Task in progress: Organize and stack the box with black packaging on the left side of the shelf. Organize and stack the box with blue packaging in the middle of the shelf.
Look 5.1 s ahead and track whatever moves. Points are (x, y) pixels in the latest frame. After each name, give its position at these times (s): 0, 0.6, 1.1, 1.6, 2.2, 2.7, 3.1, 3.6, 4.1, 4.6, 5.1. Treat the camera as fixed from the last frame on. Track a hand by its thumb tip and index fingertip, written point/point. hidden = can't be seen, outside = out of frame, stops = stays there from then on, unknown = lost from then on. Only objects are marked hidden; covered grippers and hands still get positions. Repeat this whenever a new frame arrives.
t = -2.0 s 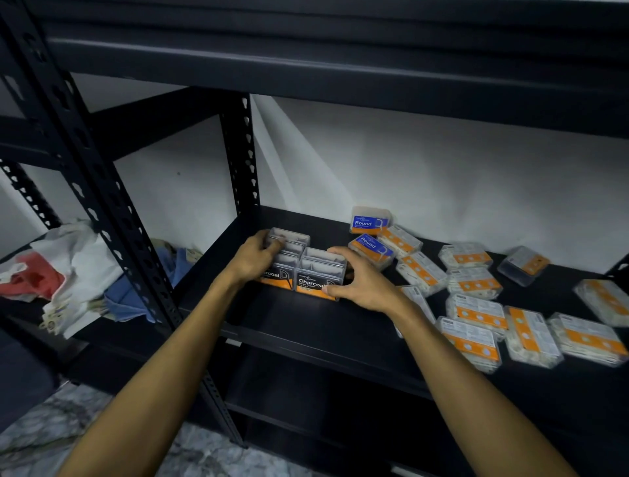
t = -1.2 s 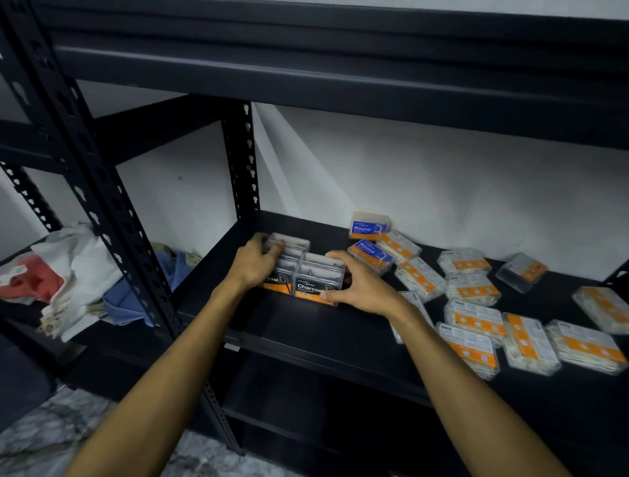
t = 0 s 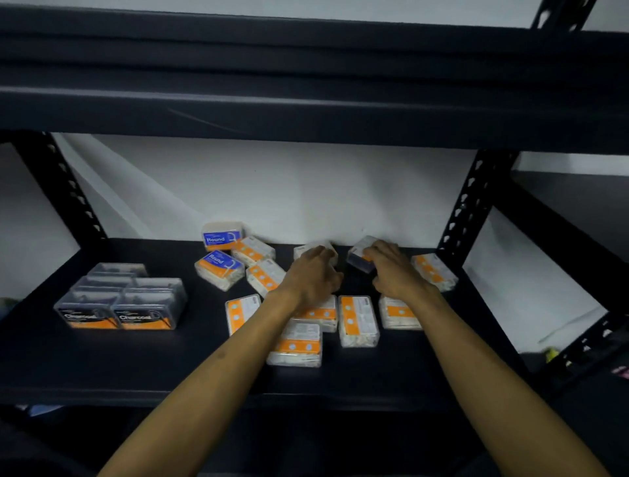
black Charcoal floss pick box: (364, 254) (363, 261) (365, 269) (325, 267) (180, 264) (164, 274) stops
left hand: (340, 274)/(333, 258) (344, 274)/(342, 248) (358, 281)/(361, 268) (311, 265)/(310, 238) (102, 268)/(108, 257) (123, 284)/(118, 261) (122, 285)/(117, 263) (103, 274)/(105, 258) (100, 274)/(103, 256) (103, 257)/(93, 238) (257, 256)/(263, 234)
right hand: (381, 283)/(366, 257) (362, 277)/(367, 260) (366, 277)/(363, 262) (329, 263)/(324, 246) (182, 266)/(185, 263) (162, 278)/(163, 269) (161, 278)/(163, 270) (133, 321)/(163, 260) (128, 324)/(159, 263) (155, 282)/(182, 246) (233, 296)/(251, 267)

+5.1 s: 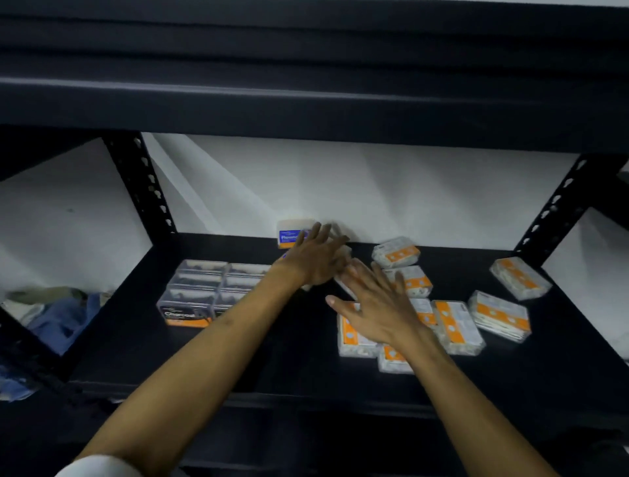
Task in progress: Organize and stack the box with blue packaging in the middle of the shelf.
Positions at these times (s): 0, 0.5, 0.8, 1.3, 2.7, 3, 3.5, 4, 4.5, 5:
blue Round floss pick box: (294, 233) (294, 233) (294, 233) (302, 233) (321, 299) (314, 309) (311, 315) stops
blue Round floss pick box: (312, 267) (327, 268) (357, 274) (395, 293) (395, 293) (395, 293) (395, 293) (383, 296) (381, 298) (354, 288)
blue Round floss pick box: (337, 249) (345, 250) (364, 252) (373, 259) stops
purple Smooth floss pick box: (350, 278) (369, 277) (381, 276) (400, 275) (417, 281) stops
clear floss pick box with orange stripe: (396, 253) (403, 249) (411, 249) stops
clear floss pick box with orange stripe: (412, 281) (438, 270) (451, 271) stops
left hand: (344, 257)/(344, 233) (383, 270)/(376, 249) (406, 268)/(395, 252) (299, 226)/(306, 215) (315, 299)/(317, 281) (304, 295)/(308, 288) (300, 300)/(306, 293) (347, 282)/(351, 269) (363, 286)/(369, 273) (329, 276)/(332, 259)
right hand: (331, 298)/(339, 267) (386, 296)/(386, 262) (408, 298)/(402, 267) (392, 282)/(393, 260) (340, 304)/(337, 265) (329, 313)/(323, 293) (325, 319)/(320, 298) (386, 290)/(393, 271) (379, 295)/(388, 278) (359, 290)/(359, 268)

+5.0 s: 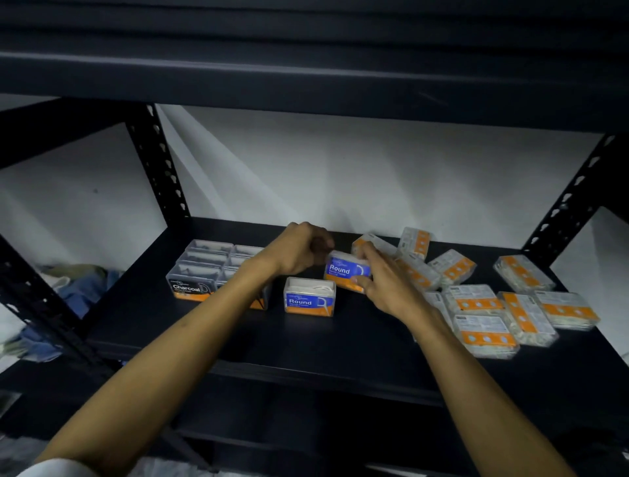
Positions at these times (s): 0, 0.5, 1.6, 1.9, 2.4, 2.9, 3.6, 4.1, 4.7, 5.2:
blue Round floss pick box: (347, 271) (325, 275) (313, 276) (313, 276) (316, 278) (325, 278) (325, 278) (325, 278) (325, 278) (314, 277)
blue Round floss pick box: (374, 246) (374, 246) (374, 246) (374, 246) (374, 246) (384, 256) (373, 245) (369, 251) (329, 256) (318, 261)
purple Smooth floss pick box: (421, 273) (421, 273) (421, 273) (421, 273) (421, 273) (406, 270) (408, 271) (406, 269) (416, 273) (416, 273)
left hand: (327, 261)/(332, 246) (305, 280)/(315, 249) (300, 290)/(308, 261) (300, 290)/(308, 262) (318, 274)/(319, 248) (380, 268)/(386, 243) (387, 231)/(377, 236) (384, 238)/(379, 240) (319, 244)/(314, 229) (305, 306)/(305, 242)
right hand: (356, 277)/(357, 256) (342, 275)/(330, 257) (318, 307)/(321, 261) (321, 306)/(322, 263) (328, 294)/(337, 253) (408, 282)/(414, 264) (408, 281)/(412, 261) (401, 274)/(408, 257) (346, 261)/(344, 249) (339, 269)/(329, 252)

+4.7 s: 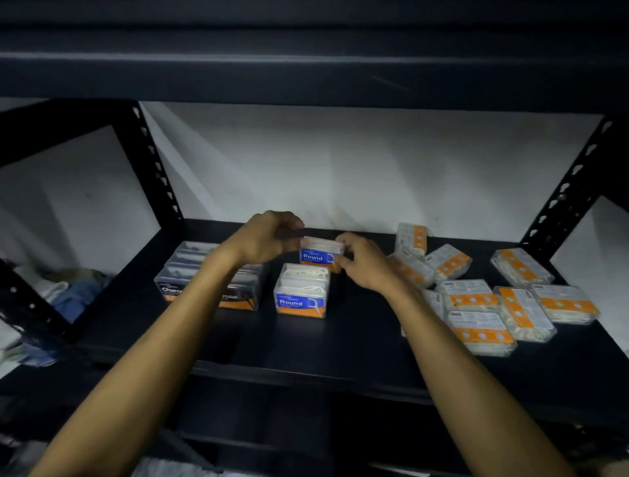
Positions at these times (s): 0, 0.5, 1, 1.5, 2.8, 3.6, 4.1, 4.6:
blue Round floss pick box: (301, 300) (299, 302) (299, 300) (298, 300) hidden (316, 306) stops
blue Round floss pick box: (321, 254) (306, 259) (303, 259) (304, 259) (316, 262) stops
purple Smooth floss pick box: (411, 269) (411, 269) (411, 269) (411, 269) (409, 266) (407, 271) (429, 268) (439, 270)
blue Round floss pick box: (521, 268) (521, 268) (521, 268) (521, 268) (521, 268) (521, 268) (512, 263) (491, 261)
left hand: (308, 242)/(303, 227) (294, 306)/(294, 241) (295, 305)/(293, 246) (298, 305)/(296, 248) (395, 259)/(409, 257) (408, 259)/(404, 253) (426, 254)/(423, 247) (444, 252)/(438, 244)
right hand: (337, 259)/(335, 246) (329, 267)/(320, 250) (314, 315)/(320, 250) (315, 316)/(321, 242) (423, 268)/(416, 255) (436, 270)/(434, 259) (514, 270)/(518, 256) (512, 250)/(507, 271)

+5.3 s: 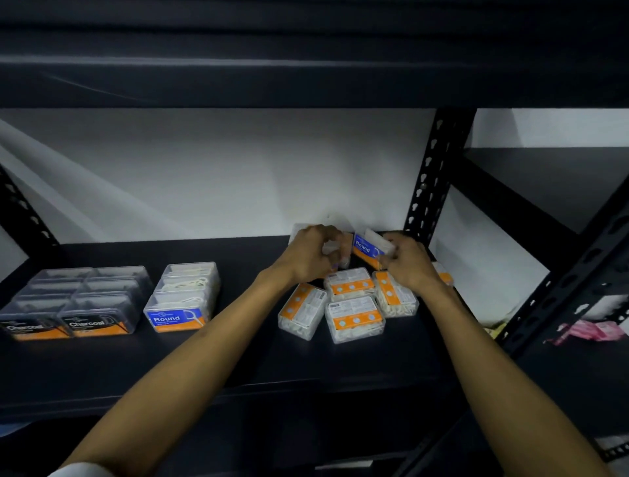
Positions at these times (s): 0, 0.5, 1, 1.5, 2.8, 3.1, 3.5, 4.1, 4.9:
purple Smooth floss pick box: (332, 258) (312, 262) stops
purple Smooth floss pick box: (355, 319) (355, 319) (355, 319) (355, 319) (353, 320) (356, 324) (358, 314) (362, 312) (393, 333)
blue Round floss pick box: (372, 249) (319, 236) (252, 282) (233, 308) stops
purple Smooth floss pick box: (303, 310) (303, 310) (303, 310) (303, 310) (318, 307) (320, 307) (310, 299) (310, 304) (337, 320)
left hand: (335, 253)/(341, 240) (297, 246)/(295, 217) (236, 277)/(241, 252) (190, 276)/(187, 257) (323, 317)/(319, 288) (318, 329)/(323, 292) (308, 300)/(321, 277) (317, 300)/(325, 278) (345, 342)/(358, 322)
right hand: (380, 257)/(381, 242) (338, 241)/(335, 217) (265, 285)/(257, 268) (246, 309)/(238, 289) (358, 322)/(361, 298) (361, 342)/(365, 303) (372, 297)/(368, 296) (364, 316)/(372, 288) (392, 358)/(397, 332)

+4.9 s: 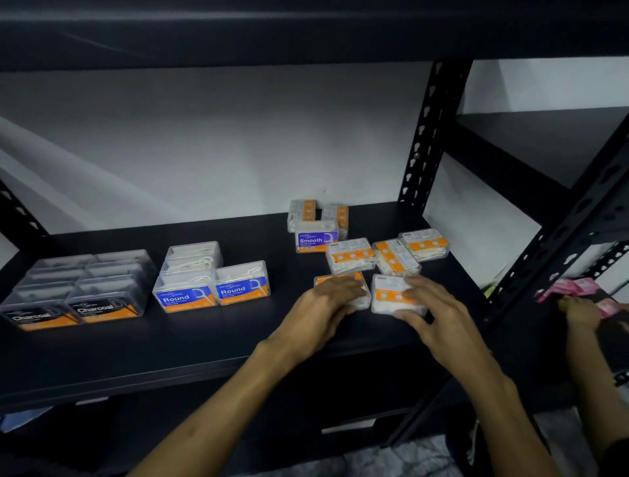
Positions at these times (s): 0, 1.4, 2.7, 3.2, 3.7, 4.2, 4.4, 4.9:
blue Round floss pick box: (396, 258) (404, 253) (254, 257) (239, 263) (234, 260) (247, 256) stops
clear floss pick box with orange stripe: (425, 244) (425, 244) (425, 244) (425, 244) (425, 244) (425, 244) (425, 244) (406, 233)
left hand: (353, 307)/(364, 287) (379, 236)/(371, 227) (217, 299)/(196, 238) (212, 290)/(195, 243) (212, 292)/(195, 244) (267, 237)/(255, 199) (323, 230)/(317, 202) (386, 239)/(383, 219)
right hand: (398, 318)/(401, 294) (397, 250)/(402, 254) (263, 256)/(259, 246) (241, 290)/(244, 255) (239, 288)/(235, 254) (311, 207)/(307, 202) (393, 228)/(379, 213) (400, 234)/(403, 229)

